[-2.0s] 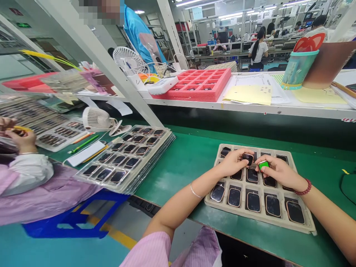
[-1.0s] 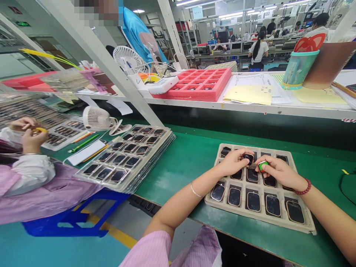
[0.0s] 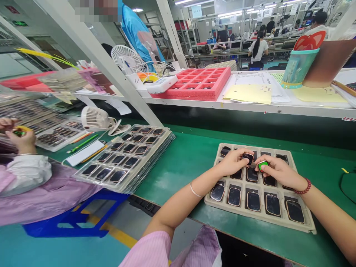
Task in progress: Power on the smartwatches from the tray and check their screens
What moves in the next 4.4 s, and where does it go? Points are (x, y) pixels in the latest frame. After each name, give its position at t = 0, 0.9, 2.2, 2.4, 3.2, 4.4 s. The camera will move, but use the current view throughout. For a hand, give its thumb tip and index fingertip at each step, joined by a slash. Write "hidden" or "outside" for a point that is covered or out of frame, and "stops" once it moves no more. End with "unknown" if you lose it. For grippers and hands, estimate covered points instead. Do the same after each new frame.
gold-rimmed smartwatch: (248, 158) (248, 158) (248, 159) (248, 159) (248, 158) (245, 151)
gold-rimmed smartwatch: (263, 165) (263, 166) (262, 165) (263, 165) (265, 162) (266, 154)
left hand: (250, 161)/(255, 155) (249, 161)/(255, 155) (249, 161)/(254, 156) (248, 162)/(255, 155) (247, 163)/(255, 154) (249, 162)/(249, 144)
right hand: (259, 166)/(253, 164) (259, 166)/(254, 165) (259, 167)/(254, 165) (261, 166)/(255, 164) (262, 168)/(257, 160) (264, 162)/(262, 144)

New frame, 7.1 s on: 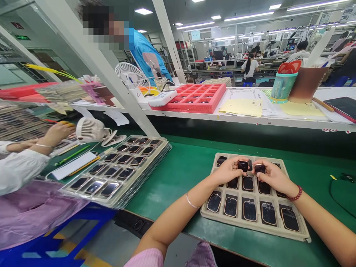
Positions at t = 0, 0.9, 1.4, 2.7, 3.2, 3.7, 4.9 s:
gold-rimmed smartwatch: (243, 165) (244, 167) (242, 169) (243, 167) (256, 190) hidden (249, 163)
gold-rimmed smartwatch: (260, 170) (260, 171) (258, 172) (258, 172) (261, 171) (265, 164) (268, 163)
left hand: (245, 174)/(250, 162) (244, 172)/(250, 164) (247, 169)/(250, 166) (242, 175)/(250, 163) (250, 209)/(267, 188) unknown
right hand: (256, 174)/(253, 166) (256, 175)/(252, 168) (257, 170)/(253, 169) (257, 176)/(252, 170) (256, 176)/(251, 171) (271, 159)/(258, 154) (266, 163)/(260, 154)

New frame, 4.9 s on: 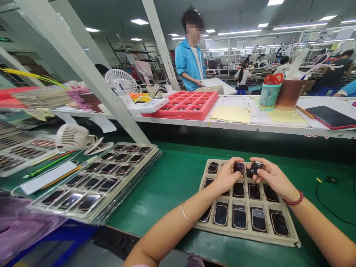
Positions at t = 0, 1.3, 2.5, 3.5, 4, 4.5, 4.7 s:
gold-rimmed smartwatch: (239, 168) (236, 170) (233, 170) (236, 171) (237, 172) (234, 171) (231, 172)
gold-rimmed smartwatch: (256, 168) hidden (249, 171) (245, 176) (245, 176) (245, 172) (249, 175)
left hand: (242, 175)/(245, 162) (231, 185)/(241, 164) (236, 179)/(237, 162) (238, 178)/(240, 165) (237, 178)/(240, 166) stops

